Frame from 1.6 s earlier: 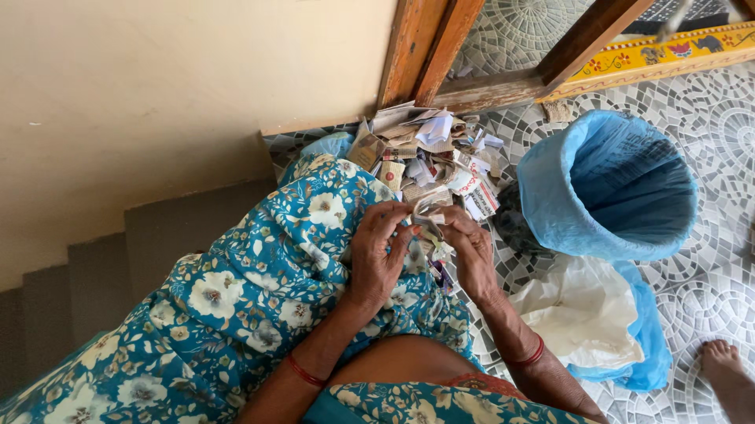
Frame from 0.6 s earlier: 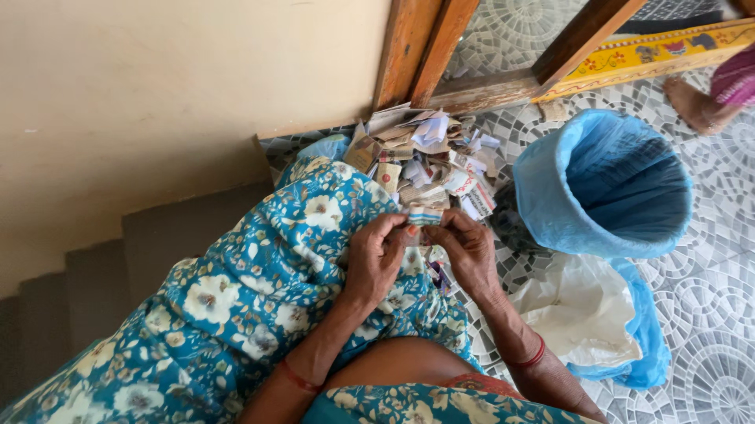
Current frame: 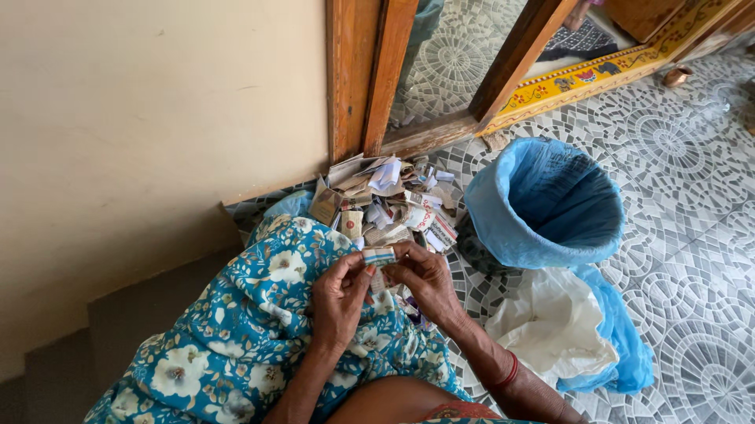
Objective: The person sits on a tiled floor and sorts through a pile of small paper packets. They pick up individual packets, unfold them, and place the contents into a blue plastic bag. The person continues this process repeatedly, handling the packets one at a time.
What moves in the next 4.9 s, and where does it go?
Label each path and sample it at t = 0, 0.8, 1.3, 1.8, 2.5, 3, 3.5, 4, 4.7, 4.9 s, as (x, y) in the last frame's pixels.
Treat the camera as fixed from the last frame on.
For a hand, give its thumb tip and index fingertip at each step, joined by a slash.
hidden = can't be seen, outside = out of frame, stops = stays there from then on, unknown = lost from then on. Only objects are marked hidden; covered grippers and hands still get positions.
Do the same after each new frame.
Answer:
newspaper packet with red lettering: (418, 217) (418, 217) (418, 217) (418, 217) (418, 217) (418, 217) (417, 201) (413, 222) (376, 256) (376, 262)
left hand: (372, 269)/(373, 260) (361, 272)/(375, 263) (367, 271)/(367, 265) (365, 272)/(365, 267) (364, 274)/(365, 266) (360, 266)/(359, 251) (365, 270)/(365, 255) (358, 267)/(359, 249) (360, 270)/(359, 255) (363, 271)/(364, 264)
right hand: (391, 270)/(387, 260) (395, 267)/(386, 256) (383, 271)/(379, 263) (382, 274)/(378, 265) (390, 264)/(383, 261) (532, 194)/(535, 181) (415, 216)/(416, 208) (425, 223)/(423, 218) (390, 261)/(388, 255) (390, 265)/(388, 259)

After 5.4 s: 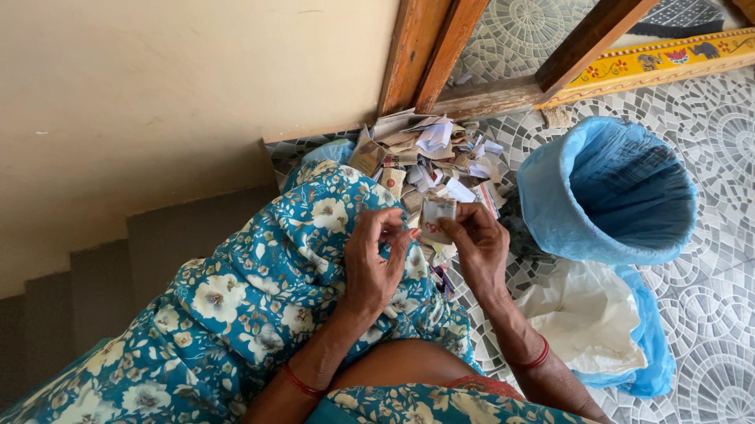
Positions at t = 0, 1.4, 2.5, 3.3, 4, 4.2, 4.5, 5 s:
newspaper packet with red lettering: (438, 219) (429, 233) (423, 232) (419, 230) (422, 229) (420, 228) (421, 227) hidden
left hand: (413, 231)/(403, 213) (414, 238)/(417, 224) (414, 235)/(409, 219) (405, 233)/(405, 228) (408, 234)/(405, 228) (406, 235)/(404, 228) (403, 234)/(406, 223) (405, 231)/(407, 216)
right hand: (444, 222)/(448, 217) (435, 234)/(435, 224) (448, 230)/(430, 214) (418, 239)/(416, 228) (423, 234)/(420, 229) (422, 237)/(419, 227) (419, 232)/(416, 226) (590, 184)/(604, 163)

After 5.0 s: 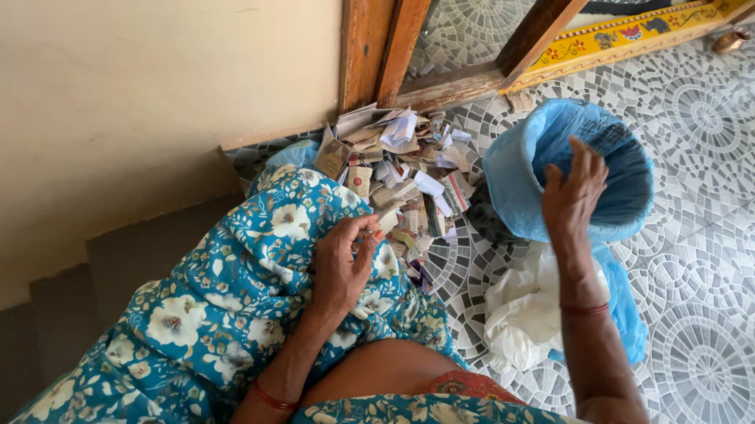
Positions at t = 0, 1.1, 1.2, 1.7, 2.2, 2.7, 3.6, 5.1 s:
white paper packet: hidden (423, 195) (406, 213) (384, 224) (371, 223) (372, 227) (368, 225) (381, 225)
left hand: (376, 231)/(376, 216) (377, 232)/(379, 219) (383, 236)/(381, 217) (364, 227)/(367, 239) (359, 225)/(366, 218) (360, 225)/(369, 223) (368, 228)/(363, 218) (359, 227)/(362, 220)
right hand: (555, 166)/(567, 145) (428, 193)/(419, 193) (413, 210)/(409, 210) (400, 219)/(397, 223) (385, 230)/(384, 217) (379, 236)/(381, 219) (376, 244)/(375, 222) (387, 229)/(389, 217)

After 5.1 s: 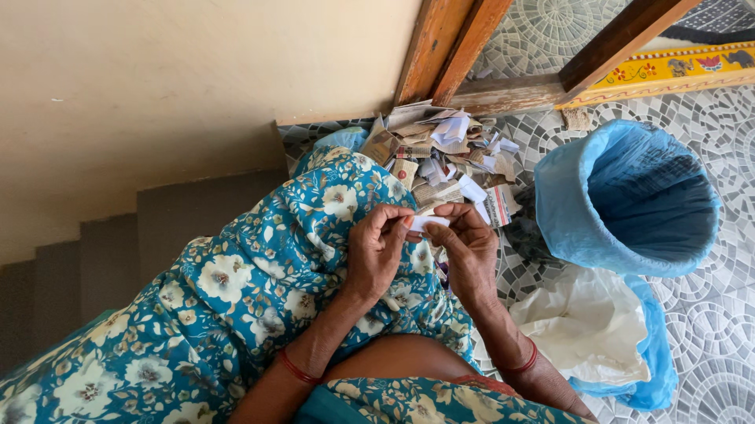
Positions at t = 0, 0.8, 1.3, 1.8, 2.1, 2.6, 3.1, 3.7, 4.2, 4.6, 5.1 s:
white paper packet: (428, 223) (438, 220) (622, 200) hidden hidden hidden hidden hidden hidden hidden hidden
white paper packet: (472, 188) (472, 188) (472, 188) (472, 188) (473, 187) (476, 178) (434, 217) (427, 215) (434, 213) (432, 215) (414, 221)
left hand: (407, 221)/(411, 215) (417, 230)/(421, 218) (417, 228)/(420, 216) (418, 227)/(421, 215) (418, 228)/(419, 216) (413, 227)/(416, 217) (413, 227)/(415, 218) (411, 227)/(410, 224) (415, 227)/(414, 225) stops
right hand: (432, 227)/(437, 216) (435, 222)/(432, 218) (630, 200)/(633, 197) (520, 195)/(524, 185) (477, 197)/(486, 184) (479, 183)/(484, 174) (445, 220)/(439, 213) (438, 226)/(435, 209) (438, 223)/(444, 208) (437, 229)/(439, 212) (427, 238)/(426, 221)

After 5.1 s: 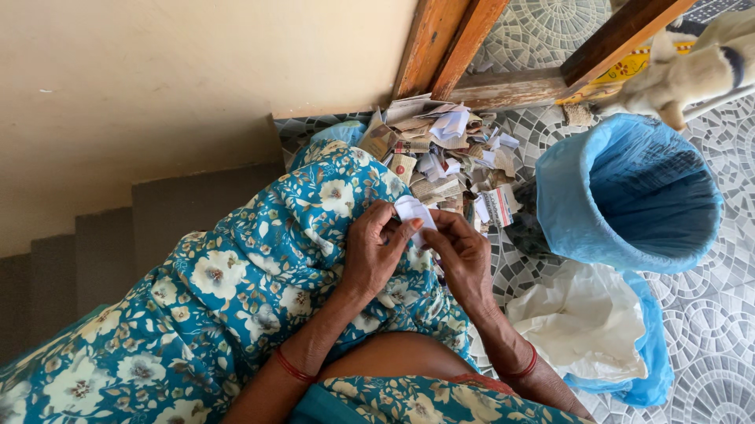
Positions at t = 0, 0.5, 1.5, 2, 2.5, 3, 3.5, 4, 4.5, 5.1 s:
white paper packet: (414, 216) (421, 221) (510, 178) (609, 186) hidden hidden hidden hidden hidden hidden
newspaper packet with red stripe and black print: (497, 207) (497, 207) (497, 207) (497, 207) (497, 207) (503, 194) (471, 202) (420, 218) (428, 218) (418, 217)
left hand: (419, 222)/(408, 224) (424, 231)/(421, 223) (420, 221)/(420, 209) (420, 221)/(419, 211) (417, 220)/(418, 210) (415, 221)/(418, 208) (418, 224)/(423, 212) (415, 222)/(419, 216) (416, 225)/(419, 214) (410, 227)/(411, 196)
right hand: (427, 233)/(426, 215) (431, 233)/(430, 225) (511, 196)/(512, 194) (611, 188)/(625, 179) (557, 191)/(554, 187) (506, 204)/(512, 196) (481, 212)/(479, 203) (430, 234)/(425, 219) (438, 227)/(444, 217) (433, 227)/(444, 211)

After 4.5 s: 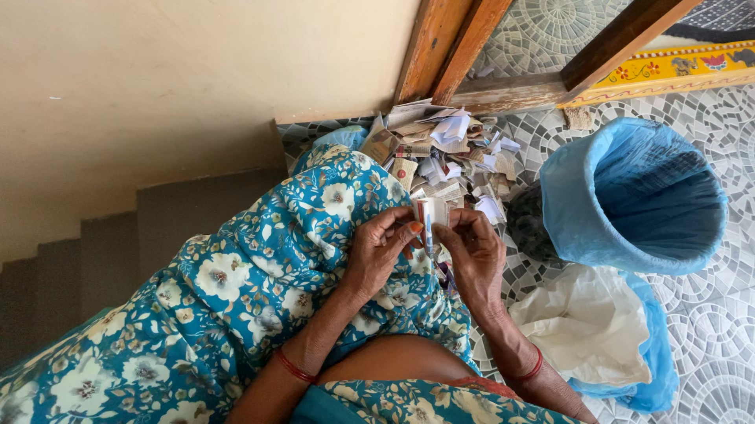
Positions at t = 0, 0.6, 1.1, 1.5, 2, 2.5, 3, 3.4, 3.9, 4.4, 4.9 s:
left hand: (417, 228)/(421, 218) (411, 230)/(412, 199) (407, 223)/(417, 214) (393, 226)/(410, 224) (412, 224)/(416, 212) (416, 229)/(414, 209) (424, 234)/(419, 219) (421, 236)/(421, 226) (420, 233)/(421, 222) (421, 233)/(420, 222) (414, 226)/(412, 224)
right hand: (439, 230)/(445, 220) (434, 230)/(445, 214) (443, 231)/(440, 221) (465, 221)/(444, 218) (437, 231)/(437, 214) (440, 228)/(443, 215) (434, 234)/(434, 230) (436, 233)/(435, 225) (440, 233)/(431, 230) (437, 232)/(441, 218) (426, 236)/(424, 227)

